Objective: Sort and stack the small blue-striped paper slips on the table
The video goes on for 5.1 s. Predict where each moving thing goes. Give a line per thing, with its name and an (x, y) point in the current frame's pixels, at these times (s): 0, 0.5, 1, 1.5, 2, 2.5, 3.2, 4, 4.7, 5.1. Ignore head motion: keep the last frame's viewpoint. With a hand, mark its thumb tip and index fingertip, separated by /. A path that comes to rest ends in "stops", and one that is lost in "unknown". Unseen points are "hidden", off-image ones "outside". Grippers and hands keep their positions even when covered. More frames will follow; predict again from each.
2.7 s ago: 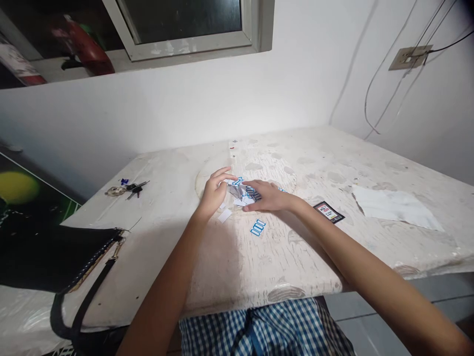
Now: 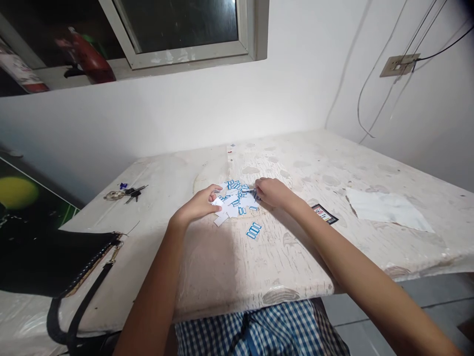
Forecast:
small stack of blue-striped slips: hidden (255, 180) (238, 183) (242, 182) (240, 186) (239, 190) stops
left hand: (222, 207)/(223, 191) (221, 193)/(219, 193) (231, 187)/(232, 188) (234, 183)/(235, 177) (151, 298)/(156, 302) outside (218, 265)/(239, 267) (267, 276)/(277, 273) (276, 289)/(296, 305) (279, 304)/(295, 329)
right hand: (259, 190)/(259, 194) (258, 182)/(254, 178) (241, 185)/(242, 183) (245, 178)/(245, 175) (243, 183)/(244, 180) (240, 187)/(242, 184) stops

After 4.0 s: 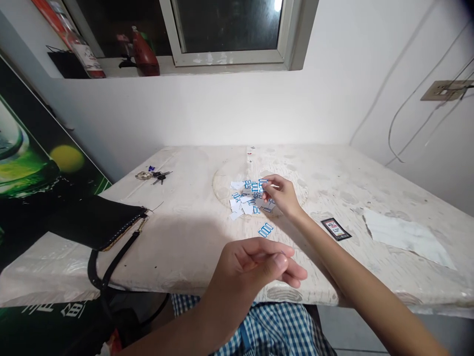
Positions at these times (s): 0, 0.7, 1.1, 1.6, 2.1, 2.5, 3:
left hand: (288, 256)/(296, 257) (296, 267)/(312, 283) (298, 277)/(310, 297) (291, 282)/(297, 294) (287, 277)/(294, 288) (292, 274)/(304, 294) (301, 280)/(303, 290)

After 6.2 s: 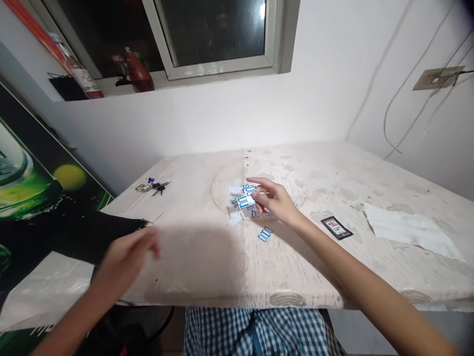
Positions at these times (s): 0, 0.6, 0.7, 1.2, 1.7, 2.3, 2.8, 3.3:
small stack of blue-striped slips: (247, 200) (264, 186) stops
left hand: (157, 231)/(153, 254) (259, 192)/(261, 189) (260, 192)/(261, 187) (266, 190)/(263, 191) (265, 188)/(263, 190) (261, 186)/(262, 189) (263, 188)/(262, 192) (263, 191)/(262, 191)
right hand: (252, 194)/(246, 181) (266, 180)/(261, 171) (267, 180)/(260, 171) (266, 182)/(260, 175) (262, 185)/(262, 178) stops

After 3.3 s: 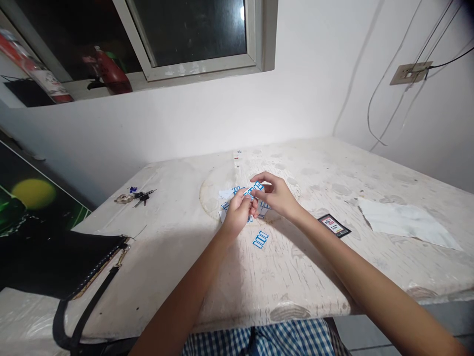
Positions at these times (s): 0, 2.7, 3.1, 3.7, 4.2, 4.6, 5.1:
small stack of blue-striped slips: (253, 189) (227, 181) (225, 182) (227, 188) (245, 193) (249, 196) (249, 195)
blue-striped paper slip: hidden (266, 203) (266, 203) (262, 203) (257, 184) (251, 191) hidden
left hand: (255, 194)/(254, 194) (231, 184)/(232, 189) (229, 185)/(231, 191) (229, 189)/(231, 195) (248, 197)/(248, 199) (250, 197)/(249, 200) (253, 201)/(252, 199)

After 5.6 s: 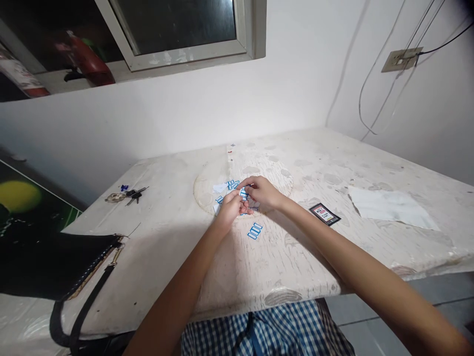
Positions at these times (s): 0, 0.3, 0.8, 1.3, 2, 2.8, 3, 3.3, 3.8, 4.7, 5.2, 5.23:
small stack of blue-striped slips: (243, 195) (242, 194) (227, 183) (227, 183) (228, 183) (242, 190) (244, 190) (244, 190) (245, 192) (242, 183) stops
left hand: (245, 197)/(245, 195) (245, 196)/(245, 195) (230, 190)/(229, 189) (229, 190)/(229, 189) (230, 191)/(231, 190) (240, 187)/(242, 192) (245, 195)/(244, 193) (247, 196)/(243, 193) (246, 196)/(245, 193) (244, 188)/(241, 179) (239, 183)/(240, 180) (239, 183)/(240, 180)
right hand: (247, 188)/(237, 190) (247, 187)/(238, 185) (249, 208)/(247, 202) (251, 207)/(247, 200) (254, 191)/(253, 191) (251, 182)/(239, 180) (250, 181)/(239, 178) (251, 182)/(240, 177) (248, 188)/(241, 187) (245, 182)/(241, 179) stops

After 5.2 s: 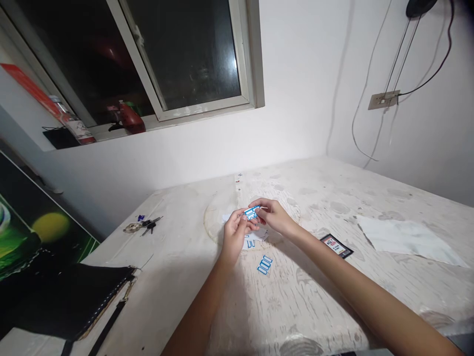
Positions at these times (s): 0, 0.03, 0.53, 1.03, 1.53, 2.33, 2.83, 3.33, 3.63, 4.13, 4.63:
small stack of blue-striped slips: (251, 213) (251, 212) (250, 215) (251, 218) (235, 208) (245, 212) (245, 213) (250, 221) stops
blue-striped paper slip: hidden hidden hidden hidden (287, 224) (282, 221) (278, 220) (255, 216) hidden hidden hidden
left hand: (250, 215)/(250, 211) (250, 215)/(250, 211) (244, 213)/(248, 216) (249, 215)/(249, 218) (239, 213)/(235, 214) (247, 215)/(242, 215) (246, 217)/(243, 216) (258, 221)/(256, 221) (257, 227)/(255, 217) stops
right hand: (255, 211)/(250, 209) (255, 211)/(250, 209) (255, 212)/(248, 212) (256, 213)/(246, 212) (280, 211)/(277, 204) unknown

